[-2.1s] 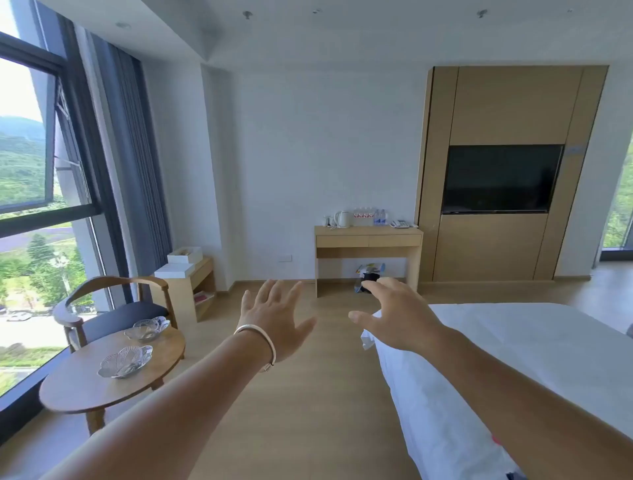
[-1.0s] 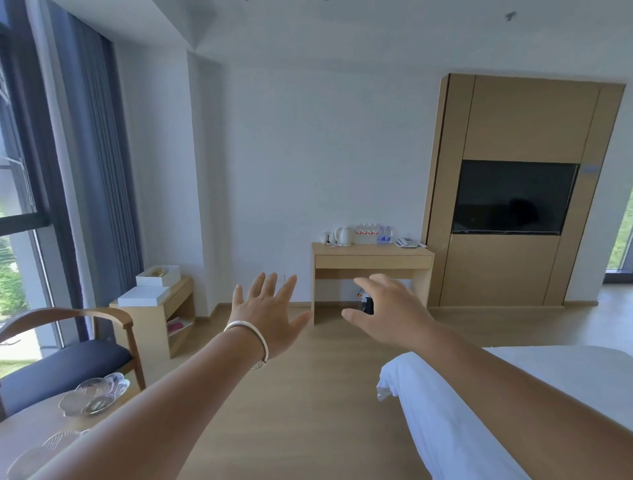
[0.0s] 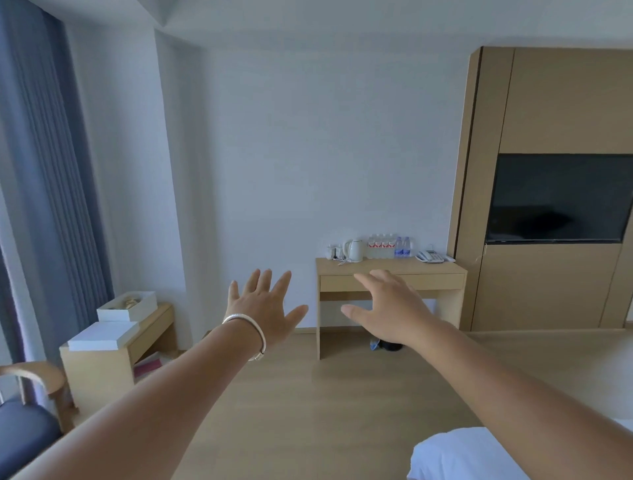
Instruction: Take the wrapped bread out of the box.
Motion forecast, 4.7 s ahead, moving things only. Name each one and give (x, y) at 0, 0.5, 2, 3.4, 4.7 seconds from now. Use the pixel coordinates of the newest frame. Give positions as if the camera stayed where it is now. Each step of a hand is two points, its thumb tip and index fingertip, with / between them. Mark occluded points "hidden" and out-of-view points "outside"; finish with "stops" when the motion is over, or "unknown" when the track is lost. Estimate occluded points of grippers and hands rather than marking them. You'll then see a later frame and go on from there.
left hand: (303, 303)/(286, 266) (279, 262)/(271, 241) (288, 221)/(283, 212) (206, 220)/(195, 214) (126, 238)/(112, 235)
right hand: (343, 303)/(355, 270) (299, 263)/(311, 245) (296, 222)/(302, 215) (212, 219)/(208, 214) (133, 237)/(125, 234)

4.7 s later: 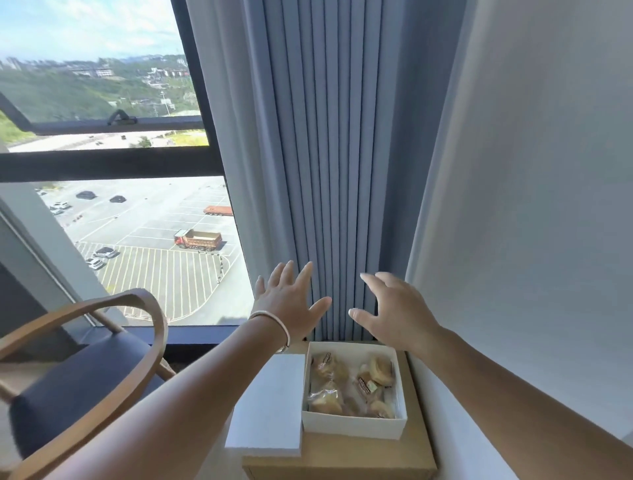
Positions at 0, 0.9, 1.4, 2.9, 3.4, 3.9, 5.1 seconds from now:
wrapped round bread: (325, 401) (325, 401) (325, 401) (325, 401) (335, 400) (329, 357) (190, 279)
wrapped round bread: (379, 410) (379, 410) (379, 410) (379, 410) (370, 406) (360, 364) (237, 259)
left hand: (326, 296)/(308, 258) (301, 269)/(293, 245) (307, 278)/(301, 256) (338, 409)/(338, 383) (338, 405)/(337, 390) (331, 362)/(330, 349) (196, 280)/(187, 262)
right hand: (351, 305)/(363, 268) (316, 274)/(330, 250) (321, 283)/(335, 262) (363, 405)/(365, 388) (375, 410)/(367, 397) (364, 369)/(359, 357) (240, 262)/(234, 250)

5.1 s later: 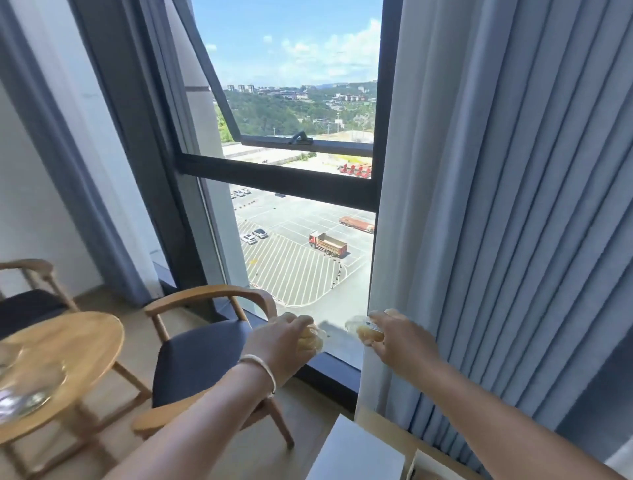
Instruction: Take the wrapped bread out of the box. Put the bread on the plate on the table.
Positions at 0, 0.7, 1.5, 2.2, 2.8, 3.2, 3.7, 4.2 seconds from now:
wrapped round bread: (311, 338) outside outside outside outside outside outside outside
wrapped round bread: (367, 333) (82, 436) outside outside outside outside outside outside
left hand: (316, 343)/(313, 316) outside outside outside outside outside outside outside
right hand: (369, 336)/(367, 317) (108, 443)/(81, 410) outside outside outside outside outside outside

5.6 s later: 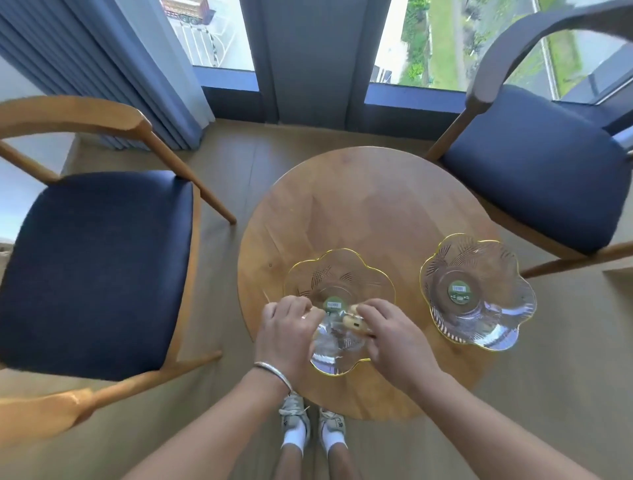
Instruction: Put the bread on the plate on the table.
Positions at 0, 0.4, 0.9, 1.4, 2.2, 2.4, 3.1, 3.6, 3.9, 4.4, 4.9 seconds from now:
wrapped round bread: (313, 319) (306, 316) (324, 344) hidden hidden hidden hidden hidden hidden hidden hidden
wrapped round bread: (355, 323) (353, 321) (383, 332) hidden hidden hidden hidden hidden hidden hidden hidden
left hand: (307, 352)/(317, 328) (324, 383)/(326, 340) (363, 274)/(359, 218) unknown
right hand: (373, 345)/(357, 316) (355, 366)/(349, 330) (395, 283)/(416, 231) unknown

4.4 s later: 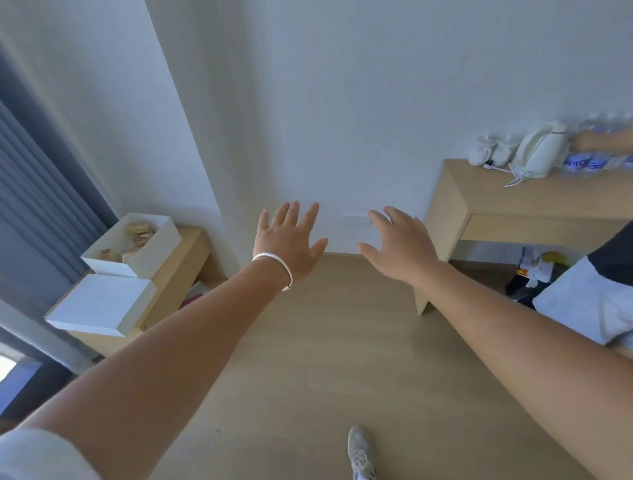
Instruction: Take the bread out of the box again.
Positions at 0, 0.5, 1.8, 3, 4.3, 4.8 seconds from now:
wrapped round bread: hidden hidden hidden (110, 213) (137, 260) (114, 244)
wrapped bread with brown label: hidden hidden hidden (120, 210) (153, 258) (133, 243)
left hand: (323, 235)/(313, 198) (339, 181)/(330, 155) (134, 171)/(111, 161) (97, 208)/(75, 207) (135, 260)/(124, 253) (117, 243)/(102, 236)
right hand: (361, 240)/(372, 208) (368, 184)/(373, 164) (156, 161)/(149, 149) (115, 198)/(105, 193) (149, 252)/(137, 255) (136, 238)/(122, 237)

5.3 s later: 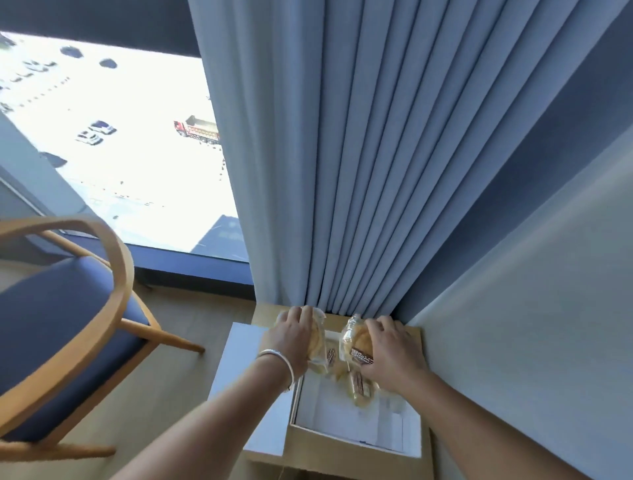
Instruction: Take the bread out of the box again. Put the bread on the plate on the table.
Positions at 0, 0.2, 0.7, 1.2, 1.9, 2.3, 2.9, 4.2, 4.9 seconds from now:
wrapped round bread: (314, 336) (283, 320) (104, 436) outside outside hidden hidden outside outside
wrapped bread with brown label: (358, 341) (331, 313) (178, 376) outside outside outside outside outside outside
left hand: (309, 354)/(309, 303) (275, 343)/(277, 290) (119, 459)/(58, 404) outside unknown
right hand: (352, 363)/(363, 324) (326, 332)/(334, 291) (193, 398)/(167, 355) outside outside outside unknown

